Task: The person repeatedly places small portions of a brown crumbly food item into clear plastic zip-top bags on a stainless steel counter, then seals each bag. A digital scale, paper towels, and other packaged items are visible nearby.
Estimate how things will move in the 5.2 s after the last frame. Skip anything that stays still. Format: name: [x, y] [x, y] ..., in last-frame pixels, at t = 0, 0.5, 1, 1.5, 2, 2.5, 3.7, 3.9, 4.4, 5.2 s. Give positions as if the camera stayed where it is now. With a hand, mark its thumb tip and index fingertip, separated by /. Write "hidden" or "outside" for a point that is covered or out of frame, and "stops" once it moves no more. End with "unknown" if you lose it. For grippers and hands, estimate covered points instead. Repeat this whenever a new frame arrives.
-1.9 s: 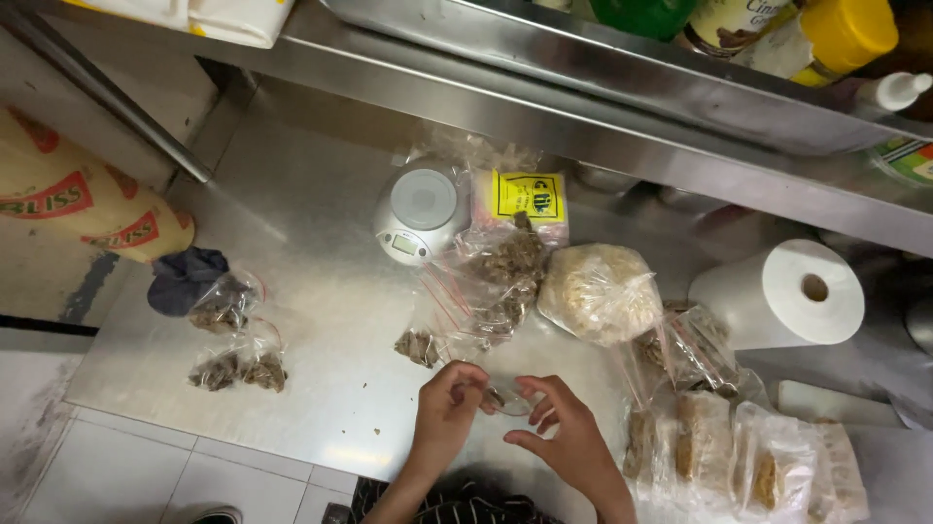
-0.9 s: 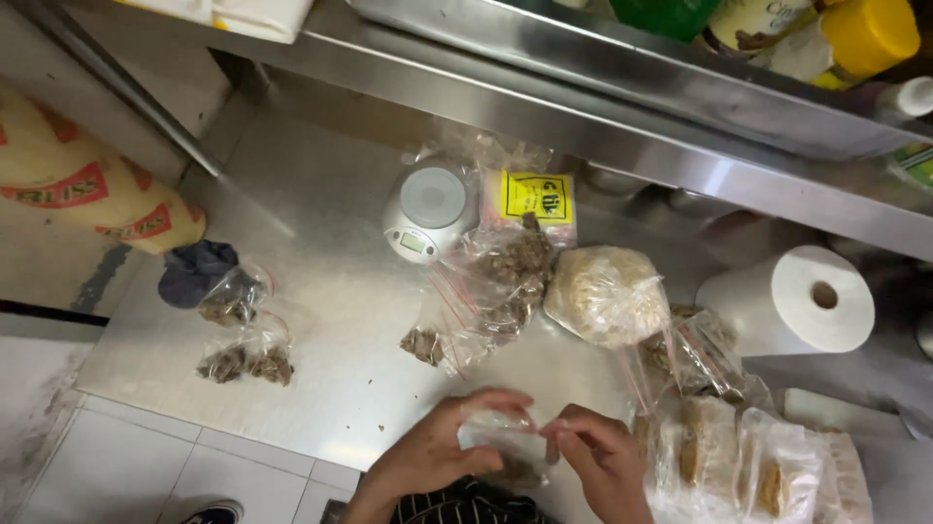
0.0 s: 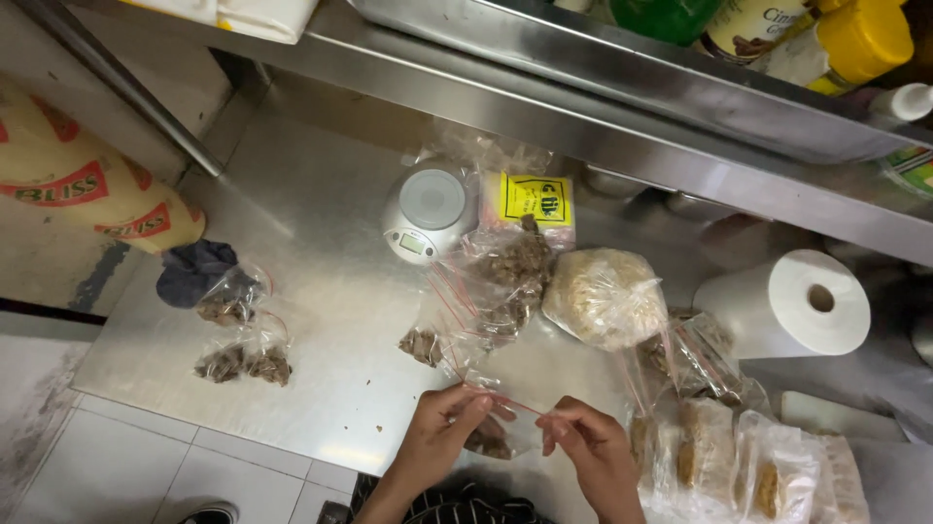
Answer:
small zip-top bag of brown food: [496, 426] [495, 434] [509, 436] [508, 439] [506, 439] [506, 438] [517, 437] [516, 443] [509, 447] [489, 434]
left hand: [487, 399]/[508, 406] [491, 401]/[509, 407] [529, 451]/[542, 451] [532, 442]/[534, 465] [530, 438]/[534, 457] [527, 438]/[539, 442] [513, 417]/[527, 428] [516, 421]/[529, 429] [516, 431]/[525, 441] [485, 412]/[489, 421]
right hand: [556, 421]/[542, 426] [546, 413]/[534, 418] [537, 422]/[535, 428] [543, 414]/[541, 421] [533, 418]/[534, 423] [530, 419]/[530, 419] [537, 421]/[533, 424] [535, 425]/[532, 429] [524, 433]/[525, 436] [502, 430]/[505, 427]

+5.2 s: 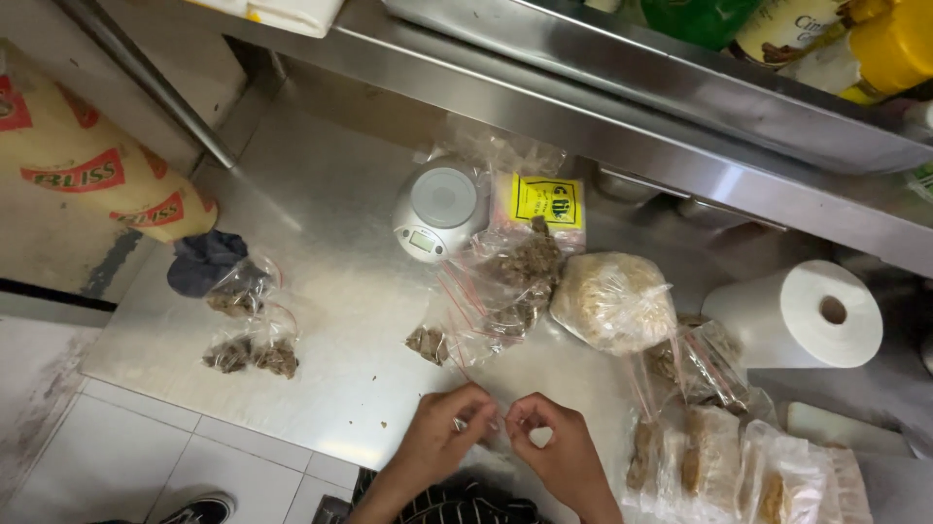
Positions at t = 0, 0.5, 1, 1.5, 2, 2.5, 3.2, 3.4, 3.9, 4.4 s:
small zip-top bag of brown food: [496, 434] [414, 293] [383, 317] stops
small zip-top bag of brown food: [276, 351] [276, 351] [272, 332] [390, 391] [484, 433] [501, 421] [512, 428] [509, 430] [502, 412] [519, 433]
left hand: [493, 412]/[497, 421] [389, 280]/[394, 288] [322, 334]/[262, 332] [364, 362]/[379, 364] [499, 405]/[504, 411] [493, 402]/[497, 404] [502, 418]/[506, 418] [504, 419]/[511, 421] [514, 427]/[514, 385] [526, 429]/[521, 452]
right hand: [509, 430]/[512, 428] [523, 424]/[525, 427] [525, 410]/[528, 414] [510, 422]/[504, 418] [522, 421]/[523, 431] [551, 430]/[554, 438] [525, 433]/[528, 420] [516, 422]/[511, 425] [516, 416]/[517, 419] [545, 403]/[543, 409]

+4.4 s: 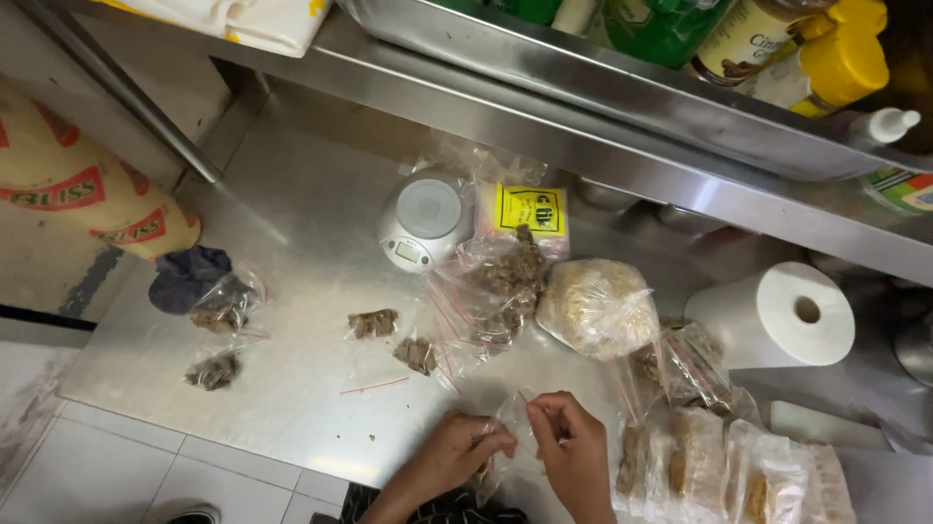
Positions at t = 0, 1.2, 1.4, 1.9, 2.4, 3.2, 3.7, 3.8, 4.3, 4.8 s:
small zip-top bag of brown food: [507, 441] [510, 437] [491, 449] [476, 423] [362, 281] [374, 276] stops
small zip-top bag of brown food: [223, 309] [223, 309] [223, 309] [223, 309] [223, 309] [250, 299] [424, 353] [473, 402] [517, 412] [506, 454]
left hand: [515, 437]/[510, 460] [506, 434]/[513, 443] [495, 421]/[476, 449] [465, 390]/[456, 425] [383, 299]/[407, 289] [262, 296]/[254, 286] [382, 336]/[390, 339] [441, 362]/[450, 370] [504, 419]/[509, 399] [493, 408]/[509, 422]
right hand: [533, 410]/[531, 416] [511, 435]/[509, 429] [504, 433]/[506, 434] [502, 430]/[503, 433] [529, 424]/[528, 427] [516, 427]/[513, 430] [493, 428]/[508, 368] [501, 419]/[515, 365] [560, 411]/[549, 433] [560, 414]/[547, 434]

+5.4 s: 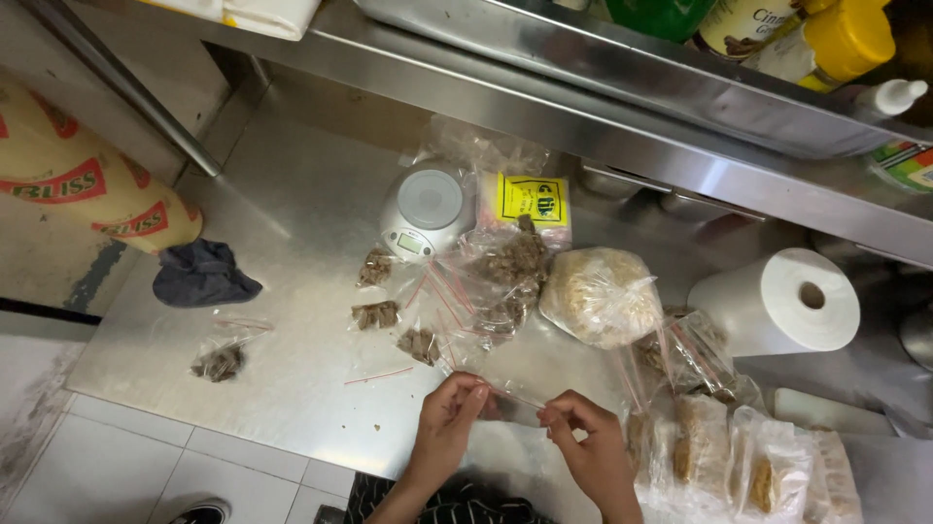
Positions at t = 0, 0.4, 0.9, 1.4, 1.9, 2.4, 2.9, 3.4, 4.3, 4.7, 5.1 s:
small zip-top bag of brown food: [510, 408] [500, 422] [505, 419] [505, 419] [499, 418] [515, 433] [514, 422] [496, 425] [375, 268] stops
small zip-top bag of brown food: [220, 358] [220, 358] [220, 358] [220, 358] [220, 358] [220, 358] [220, 358] [220, 358] [220, 358] [231, 340] [447, 379]
left hand: [484, 389]/[491, 396] [509, 410]/[506, 418] [503, 408]/[498, 415] [503, 411]/[503, 415] [490, 398]/[490, 404] [525, 430]/[530, 448] [520, 433]/[524, 433] [491, 402]/[497, 420] [316, 322]/[318, 294] [228, 349]/[243, 325] [416, 355]/[432, 364]
right hand: [547, 409]/[542, 424] [514, 418]/[517, 420] [515, 416]/[520, 424] [514, 415]/[512, 423] [512, 415]/[511, 421] [534, 418]/[537, 418] [529, 425]/[530, 430] [520, 421]/[522, 431] [552, 412]/[549, 412] [524, 409]/[520, 409] [519, 409]/[515, 384]

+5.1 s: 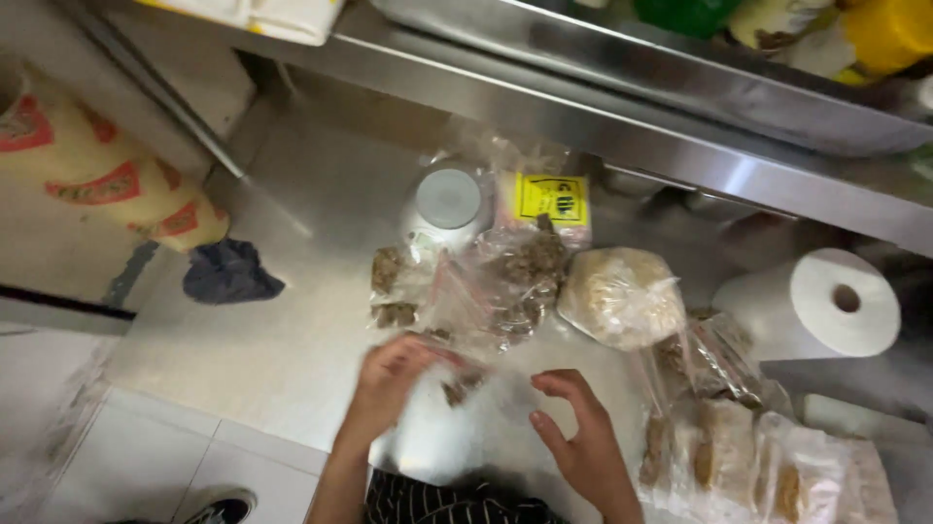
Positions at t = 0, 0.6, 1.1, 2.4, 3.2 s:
small zip-top bag of brown food: [464, 378] [534, 419] [519, 427] [511, 437] [504, 443]
left hand: [434, 354]/[449, 363] [513, 405]/[523, 406] [500, 393]/[513, 401] [521, 412]/[515, 424] [500, 408]/[511, 414]
right hand: [536, 409]/[532, 384] [557, 410]/[558, 414] [570, 404]/[562, 422] [520, 419]/[526, 423] [511, 415]/[512, 416]

